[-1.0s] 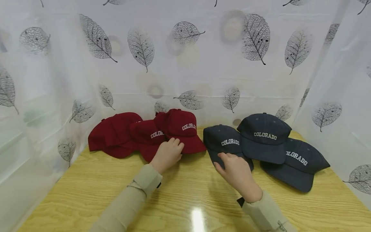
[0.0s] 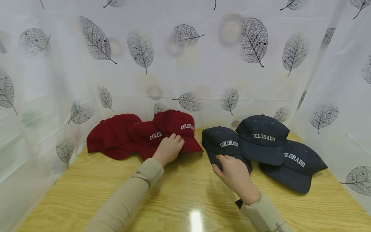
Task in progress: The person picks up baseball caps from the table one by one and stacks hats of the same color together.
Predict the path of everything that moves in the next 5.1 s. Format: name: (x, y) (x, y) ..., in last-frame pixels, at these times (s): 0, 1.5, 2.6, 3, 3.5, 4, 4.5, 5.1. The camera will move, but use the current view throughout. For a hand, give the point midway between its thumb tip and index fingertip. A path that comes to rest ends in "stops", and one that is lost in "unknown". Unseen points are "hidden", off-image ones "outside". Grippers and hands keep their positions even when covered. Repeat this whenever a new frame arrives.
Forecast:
red Colorado baseball cap: (180, 130) (178, 120) (174, 142) (173, 152) (173, 157) (172, 160) (173, 166) (175, 167)
left hand: (180, 143) (168, 129) (161, 154) (163, 164) (162, 169) (160, 173) (155, 175) (151, 150)

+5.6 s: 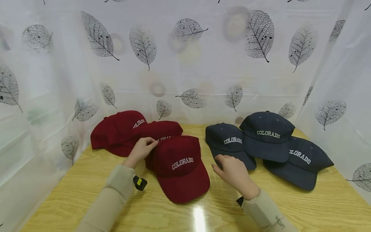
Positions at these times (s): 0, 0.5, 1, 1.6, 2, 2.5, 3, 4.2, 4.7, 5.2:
red Colorado baseball cap: (180, 166) (182, 170) (182, 168) (185, 171) (187, 180) (186, 182) stops
left hand: (157, 143) (160, 147) (161, 140) (165, 141) (169, 144) (169, 150) (166, 148) (168, 151) (168, 150) (163, 146)
right hand: (214, 164) (211, 158) (208, 152) (207, 139) (203, 146) (206, 147) (207, 147) (202, 153) (201, 161) (205, 171)

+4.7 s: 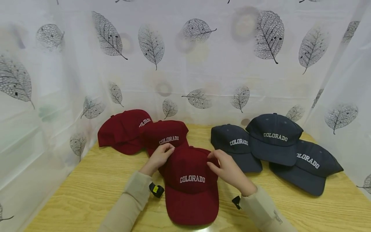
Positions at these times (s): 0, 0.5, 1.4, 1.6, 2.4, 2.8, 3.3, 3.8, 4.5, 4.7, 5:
red Colorado baseball cap: (166, 135) (166, 135) (166, 135) (166, 135) (169, 141) (172, 135) (169, 125) (178, 121) hidden (208, 145) (199, 154)
left hand: (174, 150) (169, 145) (148, 123) (148, 124) (152, 123) (153, 116) (148, 104) (146, 99) (160, 110) (166, 115) (176, 123)
right hand: (207, 162) (211, 171) (210, 176) (210, 177) (209, 178) (209, 178) (208, 178) (208, 178) (223, 144) (228, 134) (227, 131)

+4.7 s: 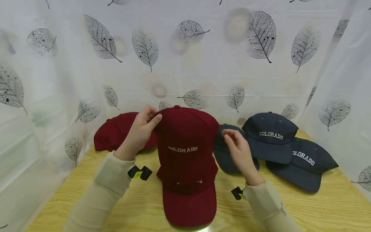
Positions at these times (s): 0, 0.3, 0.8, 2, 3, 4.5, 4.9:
red Colorado baseball cap: (184, 144) (190, 155) (190, 166) (187, 182) (187, 182) (177, 162) (177, 161)
left hand: (160, 116) (171, 124) (172, 133) (163, 159) (164, 157) (155, 163) (156, 163)
right hand: (223, 134) (222, 131) (223, 141) (210, 152) (216, 169) (199, 166) (199, 162)

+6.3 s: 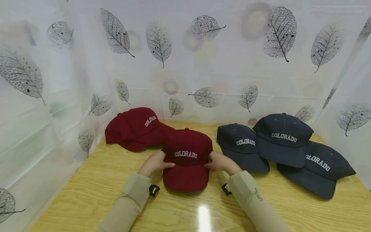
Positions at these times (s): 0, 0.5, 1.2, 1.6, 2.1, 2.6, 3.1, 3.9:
red Colorado baseball cap: (187, 159) (188, 159) (188, 160) (188, 160) (187, 161) (189, 165) (191, 172) (191, 172)
left hand: (171, 163) (170, 166) (170, 166) (171, 166) (170, 166) (170, 167) (163, 159) (151, 144)

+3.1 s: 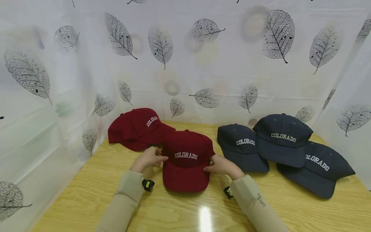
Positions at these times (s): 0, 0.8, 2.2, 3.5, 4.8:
red Colorado baseball cap: (147, 126) (147, 126) (148, 118) (183, 125) (194, 145)
left hand: (164, 158) (153, 144) (144, 131) (161, 143) (171, 152)
right hand: (205, 169) (205, 170) (206, 170) (222, 129) (230, 133)

